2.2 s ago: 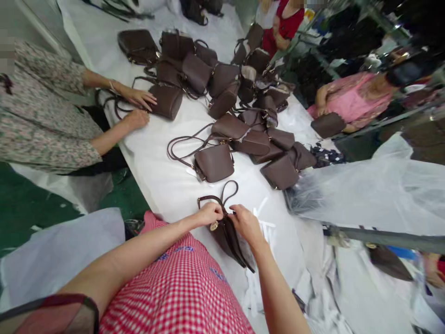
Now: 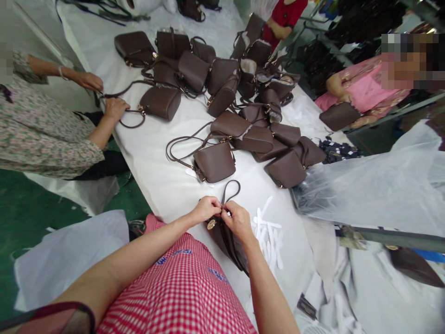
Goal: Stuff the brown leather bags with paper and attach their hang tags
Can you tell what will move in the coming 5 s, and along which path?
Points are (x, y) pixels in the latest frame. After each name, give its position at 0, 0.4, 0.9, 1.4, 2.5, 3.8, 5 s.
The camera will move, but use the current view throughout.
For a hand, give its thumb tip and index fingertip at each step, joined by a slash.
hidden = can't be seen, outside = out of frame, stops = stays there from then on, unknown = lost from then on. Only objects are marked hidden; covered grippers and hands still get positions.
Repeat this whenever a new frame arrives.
brown leather bag with strap: (228, 241) (229, 242) (229, 242) (230, 243) (227, 250) (227, 241) (256, 239)
black hang tag: hidden hidden hidden hidden (239, 230) (176, 214) (236, 193)
left hand: (219, 212)/(220, 211) (221, 212)/(222, 209) (219, 214)/(219, 211) (219, 214)/(219, 211) (224, 216)/(217, 214) (176, 214)/(178, 215) (172, 178)/(171, 180)
right hand: (224, 211)/(222, 212) (225, 211)/(222, 214) (224, 211)/(222, 214) (226, 209)/(224, 212) (251, 237)/(237, 224) (233, 243)/(235, 222) (272, 248)/(268, 234)

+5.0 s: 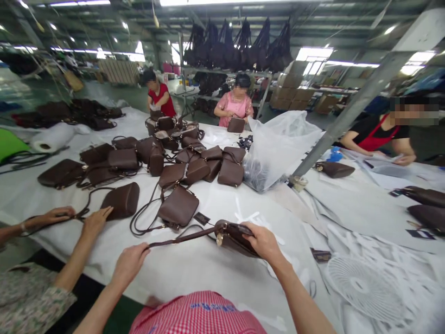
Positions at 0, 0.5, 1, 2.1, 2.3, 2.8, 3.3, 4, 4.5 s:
brown leather bag with strap: (236, 239) (211, 260) (215, 289) (233, 271) (239, 270) (240, 266) (239, 262) stops
black hang tag: (202, 219) hidden hidden hidden hidden (215, 233) (210, 241) (210, 245) (211, 246)
left hand: (148, 250)/(148, 253) (153, 180)/(154, 183) (211, 142)/(210, 137) (277, 181)/(286, 163) (249, 206)/(256, 224) (234, 214)/(229, 217) (218, 192)/(216, 200) (252, 234)/(250, 238) (221, 197)/(221, 205)

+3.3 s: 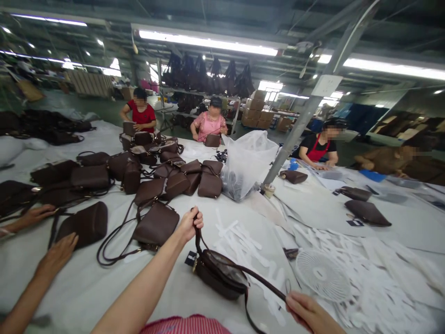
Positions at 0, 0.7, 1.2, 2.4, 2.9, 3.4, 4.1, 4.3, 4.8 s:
brown leather bag with strap: (220, 275) (221, 276) (220, 276) (223, 273) (224, 274) (230, 270) (226, 271) (221, 274) (217, 279)
white paper strip: hidden hidden hidden hidden hidden hidden (248, 274) (236, 272) (234, 291)
left hand: (198, 206)/(195, 215) (229, 243)/(228, 248) (201, 211)/(201, 219) (232, 266)/(240, 259) (224, 245)/(218, 245) (227, 243)/(219, 244) (229, 243)/(222, 244) (228, 245)/(222, 246) (229, 260)/(233, 255)

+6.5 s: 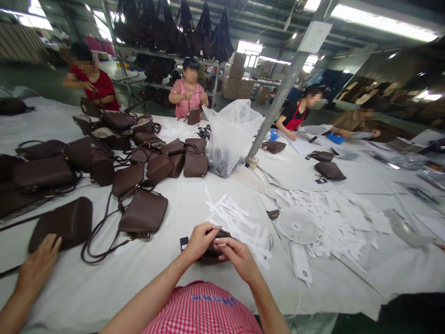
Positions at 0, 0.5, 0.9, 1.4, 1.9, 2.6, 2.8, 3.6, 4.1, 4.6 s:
brown leather bag with strap: (212, 251) (213, 254) (216, 255) (215, 254) (216, 252) (216, 254) (216, 252) (213, 254) (213, 247) (221, 244)
white paper strip: (221, 244) (223, 243) (225, 245) (222, 236) (224, 245) (220, 244) (222, 238) (221, 229) (220, 224) (225, 226)
left hand: (218, 230)/(220, 234) (219, 235)/(228, 234) (220, 238)/(228, 234) (219, 234)/(221, 231) (219, 238)/(226, 239) (216, 239)/(220, 241) (217, 239)/(220, 243) (227, 246)/(221, 253) (218, 223)/(217, 221) (210, 257)/(218, 249)
right hand: (221, 247)/(215, 242) (223, 240)/(222, 249) (224, 237)/(223, 245) (224, 238)/(225, 240) (223, 237)/(224, 241) (221, 235)/(218, 237) (229, 229)/(226, 233) (220, 224)/(222, 232) (224, 230)/(227, 230) (227, 231)/(231, 233)

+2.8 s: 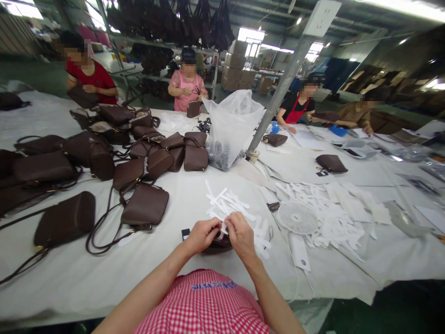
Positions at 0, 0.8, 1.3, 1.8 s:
brown leather bag with strap: (217, 243) (214, 244) (214, 238) (222, 235)
white paper strip: (223, 229) (222, 221) (221, 216) (226, 218)
left hand: (218, 230)/(221, 234) (228, 238)/(222, 244) (219, 215)/(218, 213) (211, 248)/(219, 240)
right hand: (230, 221)/(227, 225) (220, 216)/(223, 223) (225, 222)/(228, 222) (227, 223)/(231, 225)

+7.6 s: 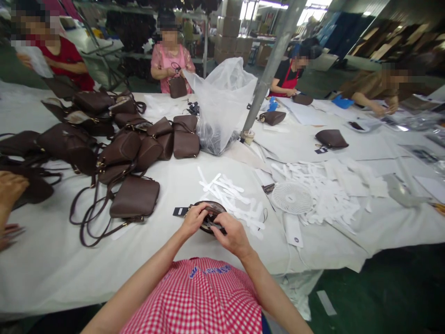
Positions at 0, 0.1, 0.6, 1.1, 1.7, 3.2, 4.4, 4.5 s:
left hand: (208, 210)/(214, 210) (209, 210)/(216, 209) (212, 218)/(216, 220) (214, 220)/(216, 218) (210, 213)/(213, 212) (203, 209)/(205, 208) (202, 200)/(197, 203) (199, 199)/(194, 198)
right hand: (213, 227)/(211, 219) (212, 224)/(208, 221) (221, 213)/(217, 214) (213, 215)/(211, 213) (227, 225)/(226, 215) (233, 230)/(232, 227) (232, 233)/(234, 231) (231, 234)/(232, 231)

